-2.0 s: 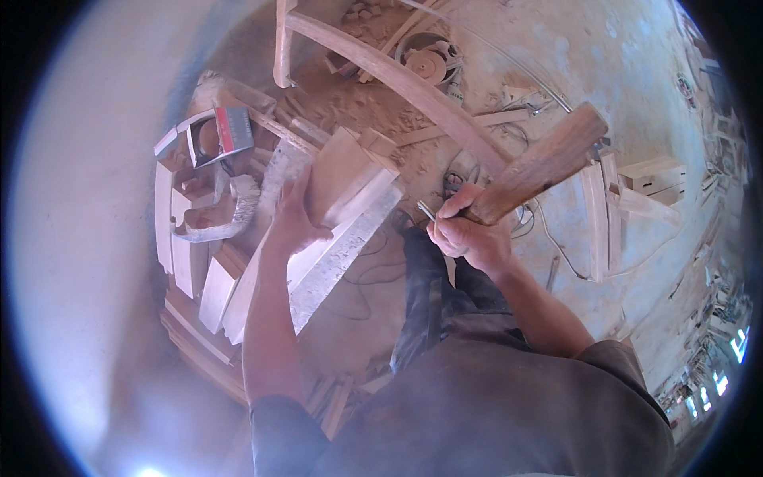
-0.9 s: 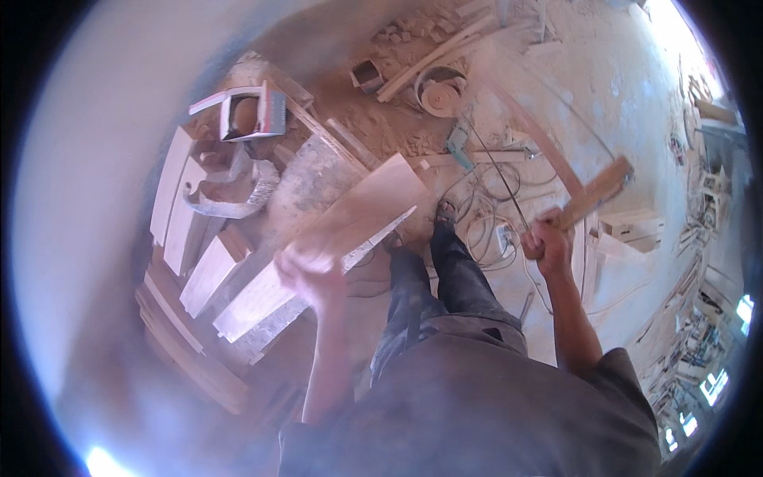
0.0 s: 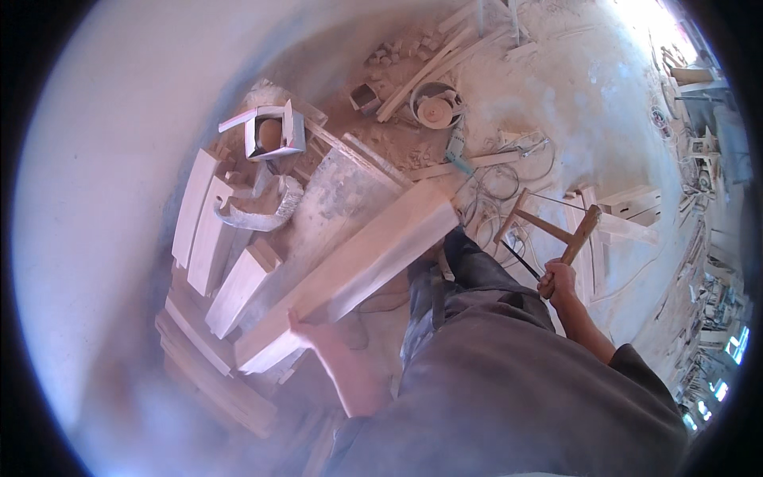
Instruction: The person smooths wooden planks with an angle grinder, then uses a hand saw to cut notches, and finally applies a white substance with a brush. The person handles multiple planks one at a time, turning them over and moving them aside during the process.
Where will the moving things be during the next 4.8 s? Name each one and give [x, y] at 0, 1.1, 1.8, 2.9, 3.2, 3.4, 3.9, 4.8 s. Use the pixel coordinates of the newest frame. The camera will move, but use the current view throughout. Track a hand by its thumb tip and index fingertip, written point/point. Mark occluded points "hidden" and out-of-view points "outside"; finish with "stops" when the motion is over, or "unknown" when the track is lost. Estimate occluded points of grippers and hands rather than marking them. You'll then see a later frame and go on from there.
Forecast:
wooden frame saw: [546, 228] [549, 144] [440, 81] [455, 93] [451, 89] [481, 82] [458, 59] [467, 63]
long wooden beam with tenon ends: [348, 274] [356, 229] [353, 238] [350, 241] [358, 235] [355, 225] [351, 205] [350, 201]
left hand: [286, 311]/[291, 304] [359, 253]/[333, 212] [398, 212]/[369, 179] [400, 213]/[367, 177] [400, 213]/[365, 177] [392, 216]/[360, 176] [367, 198]/[342, 162] [369, 200]/[340, 165]
right hand: [547, 264]/[551, 265] [534, 237]/[535, 234] [501, 192]/[506, 186] [529, 212]/[537, 213] [497, 185]/[500, 183] [487, 194]/[490, 190] [444, 154]/[446, 148] [476, 201]/[477, 200]

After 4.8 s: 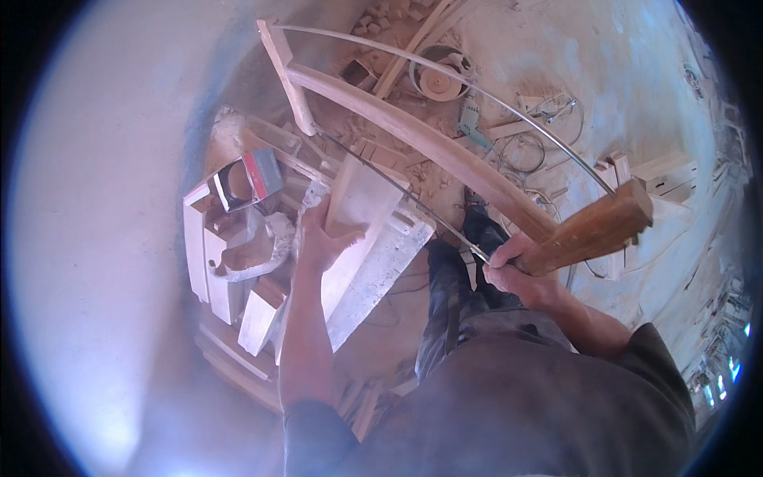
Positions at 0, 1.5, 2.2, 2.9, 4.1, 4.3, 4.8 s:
wooden frame saw: [423, 140] [448, 144] [422, 169] [459, 200] hidden hidden hidden
long wooden beam with tenon ends: [341, 238] [370, 253] [399, 223] [379, 268] [356, 276] [356, 290] [335, 315]
left hand: [361, 237]/[325, 194] [401, 255]/[367, 224] [398, 261]/[365, 231] [393, 238]/[359, 204] [342, 342]/[303, 322] [342, 341]/[308, 327] [334, 344]/[310, 328]
right hand: [475, 257]/[476, 255] [486, 191]/[487, 189] [406, 229]/[403, 223] [542, 292]/[547, 285] [516, 365]/[522, 354] [485, 350]/[489, 339] [379, 283]/[370, 269]

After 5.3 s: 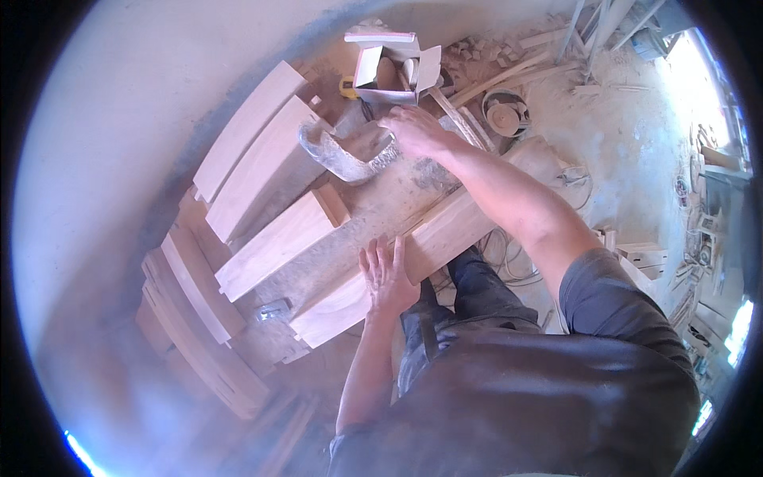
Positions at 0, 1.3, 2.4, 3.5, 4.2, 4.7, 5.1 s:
long wooden beam with tenon ends: [429, 242] [441, 237] [441, 237] [462, 223] [462, 196] [465, 201] [486, 219]
cut plastic glue jug: [349, 150] [382, 147] [415, 151] stops
glue brush: hidden [416, 149] [438, 135] [581, 146] [528, 169] [559, 180] [577, 150]
left hand: [415, 280]/[398, 239] [358, 153]/[345, 147] [394, 143]/[388, 134] [464, 225]/[441, 187] [460, 233]/[442, 171] [460, 231]/[450, 176] [480, 241]/[488, 202]
right hand: [400, 131]/[386, 123] [428, 160]/[416, 154] [457, 121]/[460, 124] [601, 167]/[590, 158] [546, 178]/[539, 180] [580, 181]/[573, 183] [586, 142]/[582, 147]

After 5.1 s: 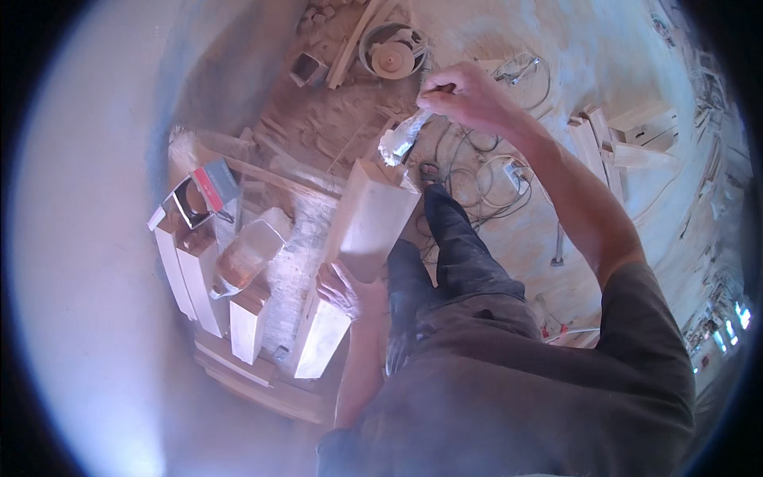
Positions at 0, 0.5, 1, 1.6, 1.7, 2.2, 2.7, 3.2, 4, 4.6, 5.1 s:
long wooden beam with tenon ends: [355, 256] [358, 255] [361, 255] [361, 257] [360, 259] [359, 257] [362, 256] [336, 251] [320, 250] [332, 246] [342, 246]
glue brush: [414, 124] [375, 136] [425, 154] [437, 161] [412, 162] [428, 175] [388, 167] [438, 147] [396, 168] [426, 169] [404, 130]
left hand: [372, 267]/[334, 257] [371, 271]/[342, 266] [374, 270]/[346, 266] [375, 273]/[347, 270] [373, 273]/[345, 272] [375, 271]/[341, 268] [368, 269]/[338, 265] [352, 275]/[301, 245] [329, 284]/[285, 224] [347, 278]/[296, 237] [355, 273]/[310, 243]
right hand: [421, 102]/[424, 108] [374, 129]/[378, 126] [437, 145]/[440, 144] [452, 154]/[449, 153] [426, 152]/[424, 152] [449, 184]/[444, 178] [383, 153]/[380, 145] [465, 147]/[460, 147] [418, 183]/[418, 176] [449, 178]/[445, 172] [434, 132]/[429, 128]

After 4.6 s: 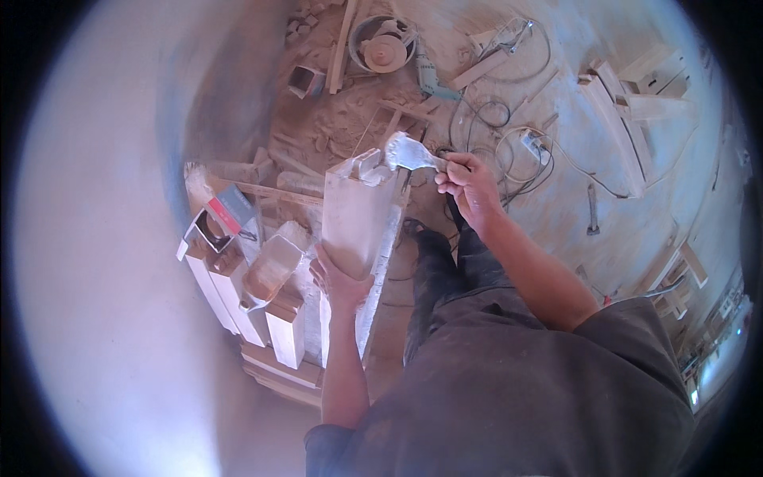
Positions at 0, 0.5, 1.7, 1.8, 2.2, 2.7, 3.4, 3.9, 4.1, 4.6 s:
long wooden beam with tenon ends: [349, 248] [359, 247] [325, 306] [346, 280] [375, 249] [373, 250] [374, 254] [375, 246] [361, 247] [340, 249]
glue brush: [423, 159] [390, 125] [451, 111] [459, 109] [410, 137] [343, 152] [359, 179] [376, 183] [406, 161] [363, 175]
left hand: [368, 277]/[313, 245] [376, 271]/[327, 249] [266, 374]/[263, 363] [287, 355]/[292, 346] [336, 330]/[342, 316] [335, 332]/[338, 320] [338, 336]/[342, 325] [331, 324]/[338, 311] [316, 319]/[329, 304] [321, 300]/[315, 319]
right hand: [447, 164]/[444, 158] [419, 121]/[415, 118] [486, 123]/[475, 114] [496, 121]/[486, 112] [442, 125]/[437, 122] [343, 142]/[343, 135] [383, 193]/[377, 189] [399, 196]/[406, 188] [443, 149]/[429, 145] [394, 188]/[384, 187]

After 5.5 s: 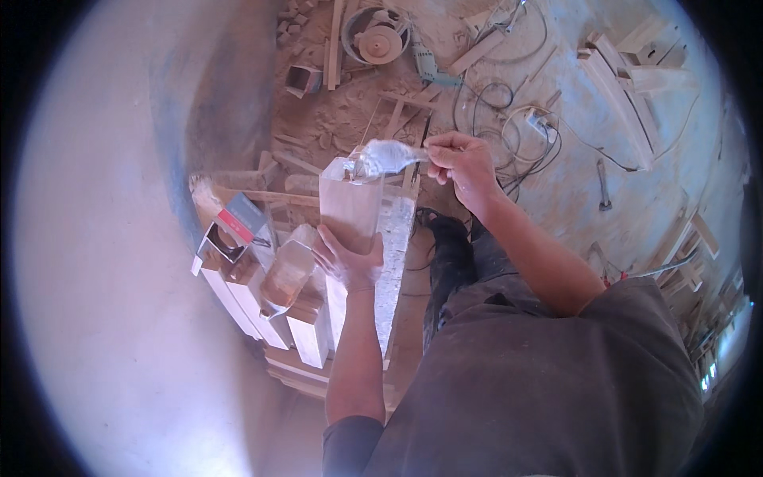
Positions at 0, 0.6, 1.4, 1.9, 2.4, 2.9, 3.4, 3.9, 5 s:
long wooden beam with tenon ends: [352, 244] [350, 245] [351, 246] [352, 246] [341, 301] [355, 247] [360, 253] [542, 266] [683, 99]
glue brush: [403, 155] [388, 175] [399, 160] [385, 151] [304, 229] hidden hidden hidden hidden
left hand: [376, 235]/[318, 224] [376, 234]/[318, 223] [377, 238]/[320, 227] [378, 230]/[325, 218] [375, 239]/[326, 226] [367, 310]/[328, 294] [396, 292]/[360, 265] [509, 380]/[500, 317] [680, 102]/[654, 42]
right hand: [427, 153]/[422, 150] [414, 197]/[408, 197] [435, 172]/[419, 171] [419, 151]/[410, 147] [329, 224]/[319, 219] [344, 265]/[328, 252] [380, 260]/[370, 245] [548, 235]/[517, 226] [687, 118]/[677, 97]

